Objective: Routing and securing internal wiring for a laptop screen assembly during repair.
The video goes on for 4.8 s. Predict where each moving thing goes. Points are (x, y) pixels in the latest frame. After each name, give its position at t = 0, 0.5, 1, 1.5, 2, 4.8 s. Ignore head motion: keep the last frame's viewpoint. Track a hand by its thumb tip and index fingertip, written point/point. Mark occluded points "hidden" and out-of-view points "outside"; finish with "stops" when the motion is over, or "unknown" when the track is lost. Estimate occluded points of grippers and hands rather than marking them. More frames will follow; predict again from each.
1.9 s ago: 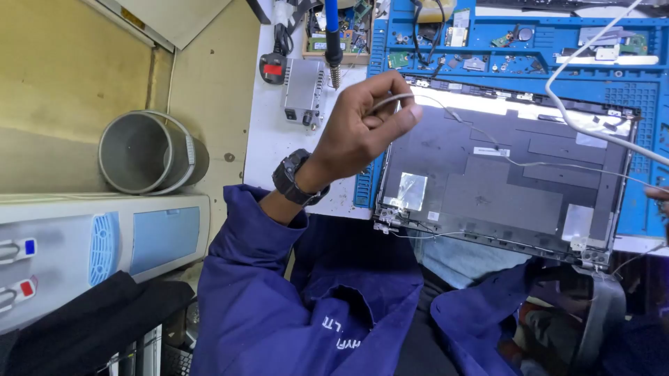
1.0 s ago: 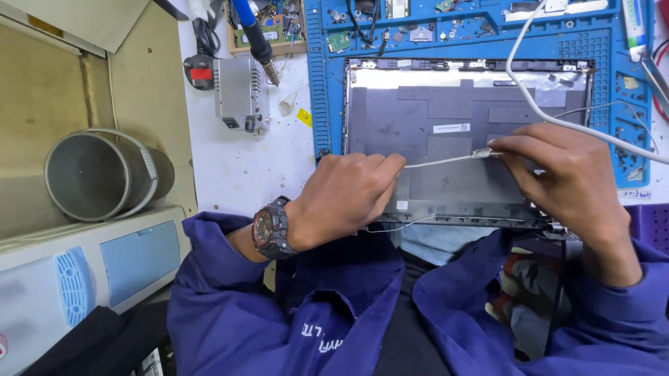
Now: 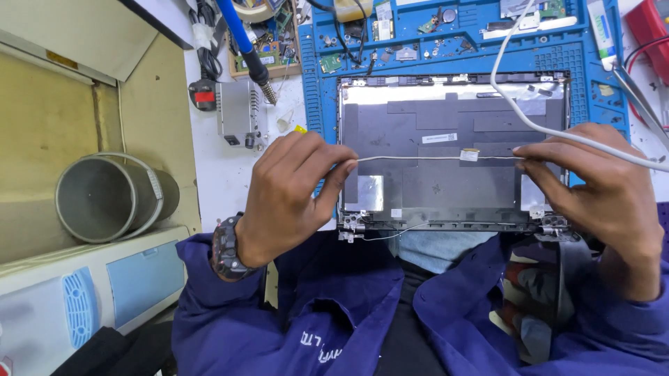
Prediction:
thin grey laptop cable: (429, 158) (462, 246) (425, 249) (498, 229) (489, 226) (487, 170)
left hand: (355, 161)/(347, 162) (432, 317)/(429, 310) (444, 305)/(419, 290) (426, 282)/(427, 282) (407, 272)/(405, 271) (374, 195)/(379, 177)
right hand: (521, 166)/(519, 155) (513, 195)/(522, 193) (484, 227)/(479, 230) (446, 289)/(444, 284) (445, 274)/(435, 258) (650, 176)/(631, 193)

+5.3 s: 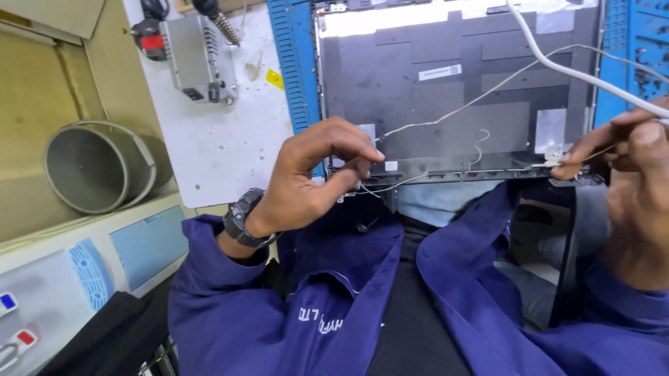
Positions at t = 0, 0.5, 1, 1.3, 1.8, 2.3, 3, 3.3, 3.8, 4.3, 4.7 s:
thin grey laptop cable: (497, 89) (524, 280) (372, 255) (380, 222) (380, 136) (372, 124) (375, 117) (374, 113) (372, 118) (368, 117) (368, 114)
left hand: (361, 165)/(377, 159) (376, 291)/(416, 264) (454, 204)/(484, 147) (426, 146)/(467, 131) (411, 58)/(433, 12) (370, 36)/(390, 42) (388, 9)/(397, 31) outside/(400, 12) outside/(401, 0) outside outside
right hand: (645, 125)/(616, 119) (586, 120)/(577, 134) (456, 223)/(451, 219) (513, 170)/(507, 156) (468, 68)/(447, 53) (454, 27)/(456, 18) (433, 10)/(439, 7) (441, 10)/(435, 12) (447, 15)/(426, 16) (453, 8)/(443, 15) (442, 5)/(426, 7)

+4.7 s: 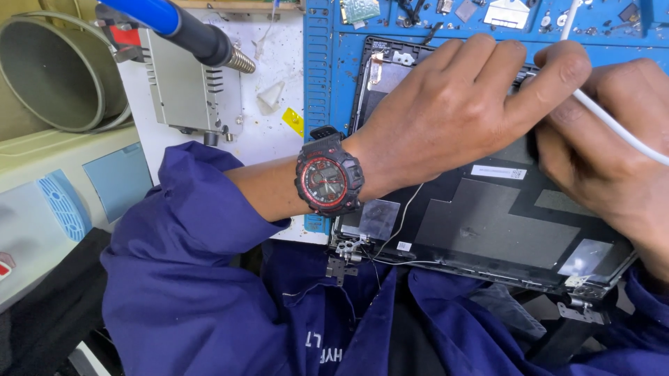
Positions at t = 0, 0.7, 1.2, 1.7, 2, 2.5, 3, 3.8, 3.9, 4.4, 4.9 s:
left hand: (513, 48)/(546, 58) (503, 59)/(568, 51) (493, 56)/(565, 53) (491, 60)/(569, 47) (495, 57)/(567, 43) (509, 61)/(566, 60) (487, 60)/(559, 61) (505, 56)/(566, 58) (502, 54)/(576, 54) (509, 52)/(572, 50) (492, 52)/(576, 49)
right hand: (557, 89)/(532, 77) (559, 89)/(542, 60) (552, 82)/(543, 64) (553, 69)/(545, 77) (540, 60)/(547, 62) (538, 81)/(536, 73) (546, 75)/(541, 69) (554, 76)/(543, 70) (542, 84)/(533, 67) (535, 59)/(555, 61) (536, 75)/(541, 76)

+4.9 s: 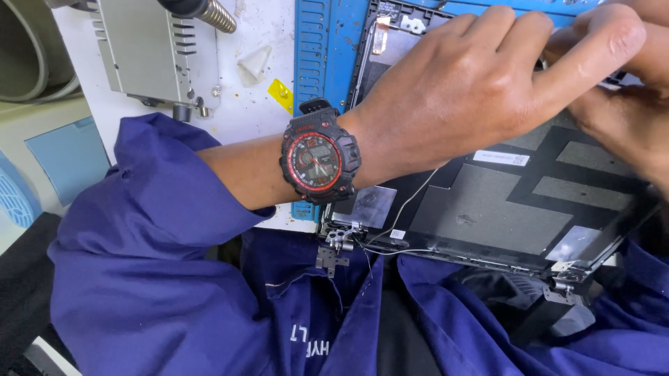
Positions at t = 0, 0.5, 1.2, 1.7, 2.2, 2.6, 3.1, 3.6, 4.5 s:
thin grey laptop cable: (412, 197) (420, 194) (411, 196) (467, 89) (363, 185) (364, 179) (361, 179) stops
left hand: (517, 24)/(614, 26) (523, 29)/(614, 16) (525, 39)/(618, 27) (426, 147)/(455, 152) (377, 50)/(433, 47) (374, 23)/(408, 38) (359, 39)/(400, 40) (348, 39)/(393, 56) (368, 16)/(389, 59)
right hand: (550, 56)/(555, 57) (577, 16)/(603, 70) (537, 42)/(548, 50) (566, 57)/(548, 64) (561, 65)/(538, 54) (556, 62)/(504, 36) (557, 63)/(499, 39) (501, 61)/(464, 44) (481, 33)/(439, 29)

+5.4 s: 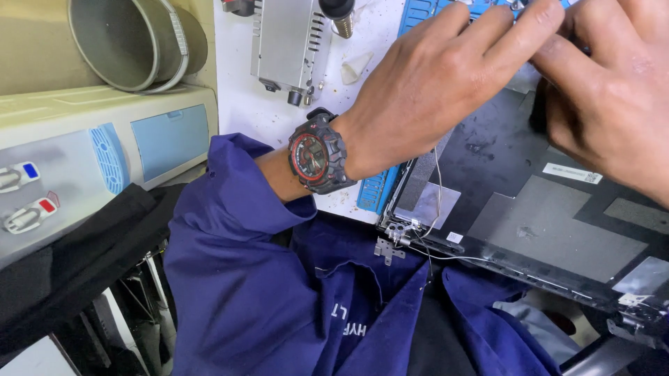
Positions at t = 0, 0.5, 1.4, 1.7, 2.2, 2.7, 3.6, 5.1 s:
thin grey laptop cable: (437, 167) (439, 169) (445, 168) (443, 154) (480, 149) (459, 151) (438, 163) (423, 166)
left hand: (489, 26)/(551, 6) (444, 43)/outside (464, 81)/outside (423, 49)/outside (429, 47)/outside (478, 5)/outside (440, 51)/(471, 57) (434, 33)/(458, 63)
right hand: (580, 51)/(541, 51) (553, 35)/(551, 58) (538, 38)/(529, 45) (487, 55)/(523, 44) (497, 50)/(506, 35) (511, 40)/(515, 53) (528, 47)/(512, 34) unknown

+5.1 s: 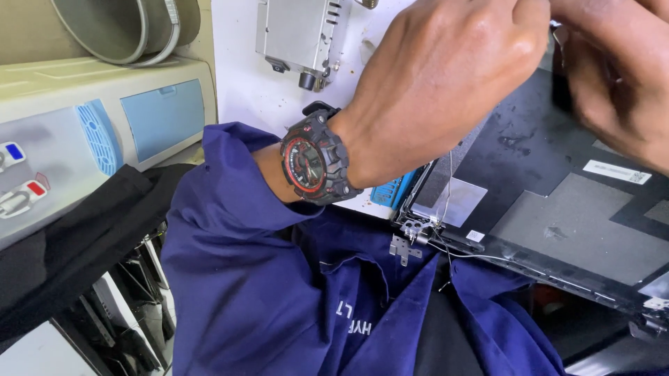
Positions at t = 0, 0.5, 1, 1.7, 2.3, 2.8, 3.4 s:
thin grey laptop cable: (451, 167) (463, 163) (476, 170) (474, 167) (468, 168) (477, 167) (478, 164)
left hand: (474, 13)/(502, 51) (450, 41)/(488, 57) (450, 79)/(488, 91) (450, 99)/(496, 72) (455, 89)/(476, 49) (439, 97)/(479, 78) (493, 121)/(473, 85)

